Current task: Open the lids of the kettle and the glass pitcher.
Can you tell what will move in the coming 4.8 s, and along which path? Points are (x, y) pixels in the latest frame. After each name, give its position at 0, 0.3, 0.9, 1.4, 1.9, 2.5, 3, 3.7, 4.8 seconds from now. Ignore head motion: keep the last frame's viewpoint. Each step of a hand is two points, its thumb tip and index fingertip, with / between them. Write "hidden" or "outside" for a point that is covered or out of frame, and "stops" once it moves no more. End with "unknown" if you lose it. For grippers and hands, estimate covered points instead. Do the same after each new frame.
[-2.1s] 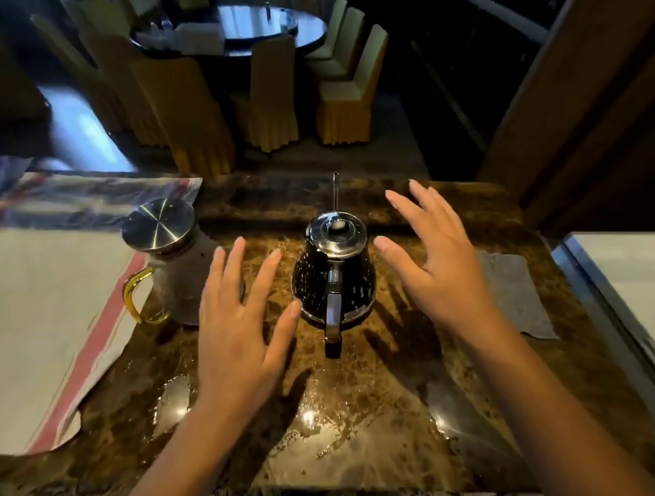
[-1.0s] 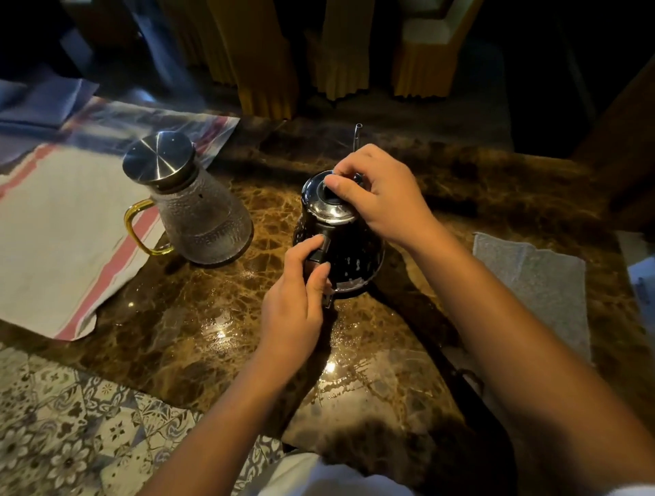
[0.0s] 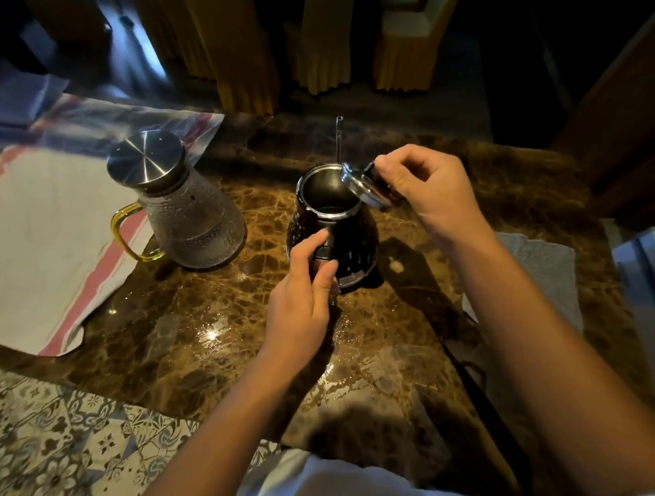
steel kettle lid with black knob: (366, 185) (370, 183) (392, 212) (393, 345) (395, 368) stops
left hand: (330, 266)/(324, 231) (312, 252)/(309, 219) (314, 252)/(312, 218) (313, 249)/(309, 217) (310, 248)/(307, 217) (308, 253)/(299, 222) (142, 216)/(122, 173) (122, 219)/(125, 196) (124, 216)/(142, 204)
right hand: (379, 162)/(375, 173) (382, 165)/(383, 164) (422, 194)/(422, 187) (398, 345)/(398, 334) (395, 368)/(395, 359) (390, 348)/(393, 339) (314, 226)/(324, 171) (117, 174)/(131, 124) (104, 169)/(121, 135)

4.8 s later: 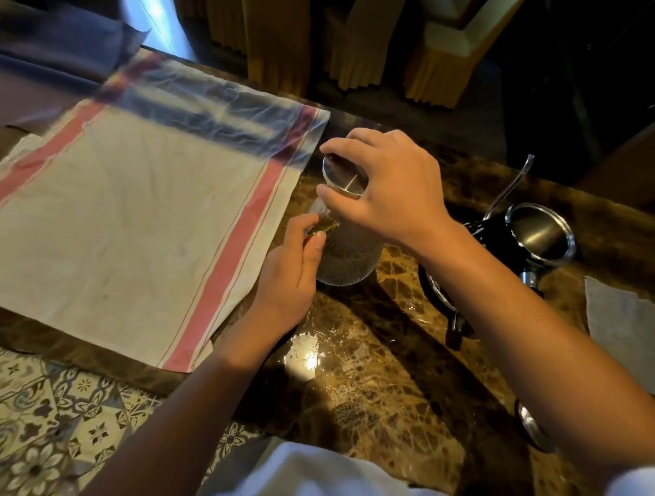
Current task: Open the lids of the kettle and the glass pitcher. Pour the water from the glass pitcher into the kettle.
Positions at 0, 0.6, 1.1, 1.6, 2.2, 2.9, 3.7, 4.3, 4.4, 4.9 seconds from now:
black gooseneck kettle: (501, 258) (501, 258) (501, 258) (501, 258) (501, 258) (501, 258) (494, 263) (483, 265) (482, 264) (487, 269)
flat round steel pitcher lid: (348, 171) (386, 142) (520, 278) (615, 380) (499, 400) (477, 404) stops
left hand: (314, 234)/(315, 218) (314, 234)/(319, 216) (311, 232)/(318, 216) (335, 244)/(355, 227) (338, 244)/(345, 225) (340, 246)/(346, 228) (341, 242)/(350, 226) (338, 253)/(342, 282) (345, 255)/(341, 292) (335, 226)/(345, 255)
right hand: (317, 181)/(325, 141) (361, 149)/(391, 93) (482, 289)/(507, 229) (586, 404)/(611, 344) (476, 421)/(490, 380) (453, 422)/(468, 367) (548, 317)/(520, 313) (539, 298)/(507, 328) (538, 296)/(507, 328) (537, 292)/(500, 330)

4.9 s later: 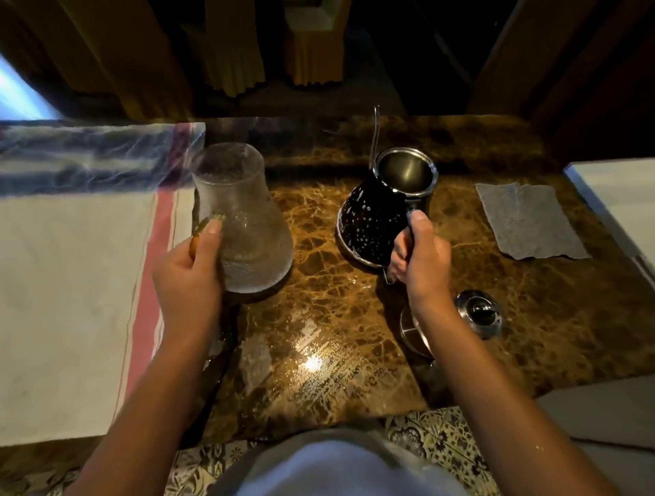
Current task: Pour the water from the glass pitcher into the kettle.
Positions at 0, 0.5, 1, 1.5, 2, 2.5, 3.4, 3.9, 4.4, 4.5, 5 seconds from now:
black gooseneck kettle: (386, 209) (383, 211) (388, 223) stops
glass pitcher with gold handle: (242, 221) (278, 171) (294, 184) (308, 191) (313, 199) (307, 198) (306, 187) stops
left hand: (214, 224)/(237, 245) (234, 146)/(240, 181) (279, 115)/(270, 149) (321, 128)/(284, 158) (336, 141)/(285, 162) (351, 128)/(285, 150) (364, 121)/(313, 152) (371, 118)/(313, 145) (382, 114)/(336, 130) (386, 115)/(324, 134) (385, 125)/(320, 133)
right hand: (414, 211)/(401, 255) (416, 214)/(405, 260) (413, 227)/(406, 276) (415, 233)/(404, 281) (419, 233)/(409, 284) stops

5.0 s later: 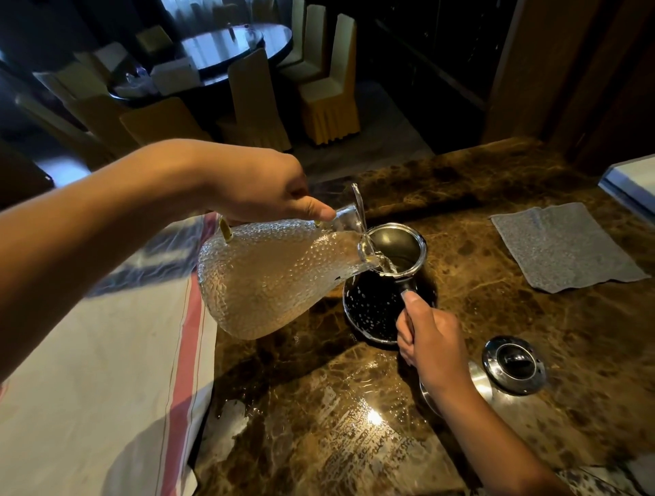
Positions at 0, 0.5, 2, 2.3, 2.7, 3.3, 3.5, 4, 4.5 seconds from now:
black gooseneck kettle: (389, 284) (388, 285) (385, 287) (383, 290) (382, 290) (375, 292) (374, 291) (369, 290) (362, 287)
glass pitcher with gold handle: (280, 272) (279, 274) (284, 284) (286, 286) (275, 283) (231, 287) (234, 288) (230, 297) (232, 297)
left hand: (337, 213)/(293, 221) (343, 220)/(286, 226) (327, 228)/(288, 236) (318, 231)/(289, 242) (260, 232)/(249, 267) (197, 260)/(213, 296) (196, 268)/(216, 296) (200, 309)/(226, 313) (209, 317)/(234, 341)
right hand: (406, 294)/(414, 346) (406, 295)/(414, 346) (405, 294)/(413, 345) (407, 294)/(409, 345) (407, 294)/(409, 346) (405, 293)/(407, 343) (406, 292)/(408, 344) (408, 292)/(408, 343) (428, 316)/(421, 319)

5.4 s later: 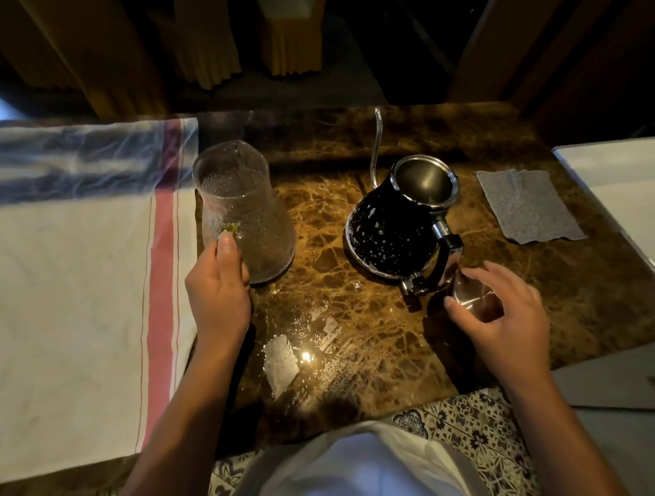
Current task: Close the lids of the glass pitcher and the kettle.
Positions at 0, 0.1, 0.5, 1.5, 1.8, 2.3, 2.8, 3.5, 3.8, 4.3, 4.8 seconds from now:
glass pitcher with gold handle: (245, 214) (244, 213) (245, 216) (246, 222) (244, 226) (245, 228) (251, 231) (253, 225) stops
flat round steel pitcher lid: (478, 295) (496, 282) (487, 217) (223, 149) (216, 159) (224, 169) (223, 163) (234, 165) stops
left hand: (217, 235)/(240, 267) (218, 235)/(241, 266) (218, 236)/(243, 266) (224, 236)/(245, 263) (225, 240)/(247, 261) (226, 235)/(246, 263) (215, 238)/(242, 265) (346, 239)/(322, 206) (461, 245)/(436, 200) (464, 252)/(449, 224) (454, 261)/(440, 231)
right hand: (445, 306)/(461, 275) (460, 286)/(479, 256) (453, 218)/(473, 176) (194, 168)/(193, 130) (190, 192)/(182, 167) (191, 179)/(193, 150) (207, 168)/(195, 147) (501, 178)/(493, 150) (520, 254)/(509, 234) (492, 301)/(488, 293) (497, 290)/(489, 287)

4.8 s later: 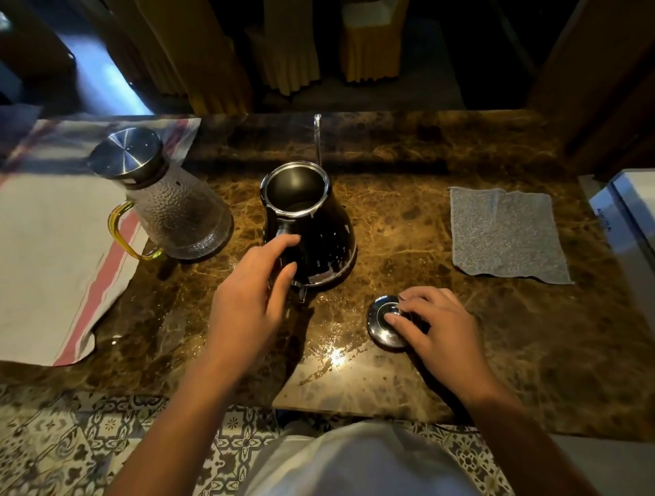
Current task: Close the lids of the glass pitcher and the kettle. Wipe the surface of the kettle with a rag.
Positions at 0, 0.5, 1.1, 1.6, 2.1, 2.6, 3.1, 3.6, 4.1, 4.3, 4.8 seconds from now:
black gooseneck kettle: (308, 225) (297, 232) (293, 235) (294, 235) (293, 234) (295, 217) (294, 212) stops
steel kettle lid with black knob: (393, 321) (337, 214) (267, 196) (274, 194) (272, 194) (274, 176) (273, 171) stops
left hand: (290, 265)/(290, 234) (247, 267)/(246, 232) (238, 260)/(237, 225) (237, 261)/(236, 225) (243, 258)/(239, 224) (280, 247)/(267, 217) (274, 238)/(261, 209) (276, 239)/(275, 241) (262, 229)/(280, 244) stops
right hand: (391, 315)/(394, 310) (348, 195)/(345, 183) (263, 175)/(264, 174) (266, 171)/(274, 173) (271, 172)/(287, 181) (265, 158)/(265, 149) (266, 149)/(270, 138) (357, 161)/(377, 124) (460, 216)/(486, 193) (448, 219)/(478, 198) (468, 218)/(464, 216)

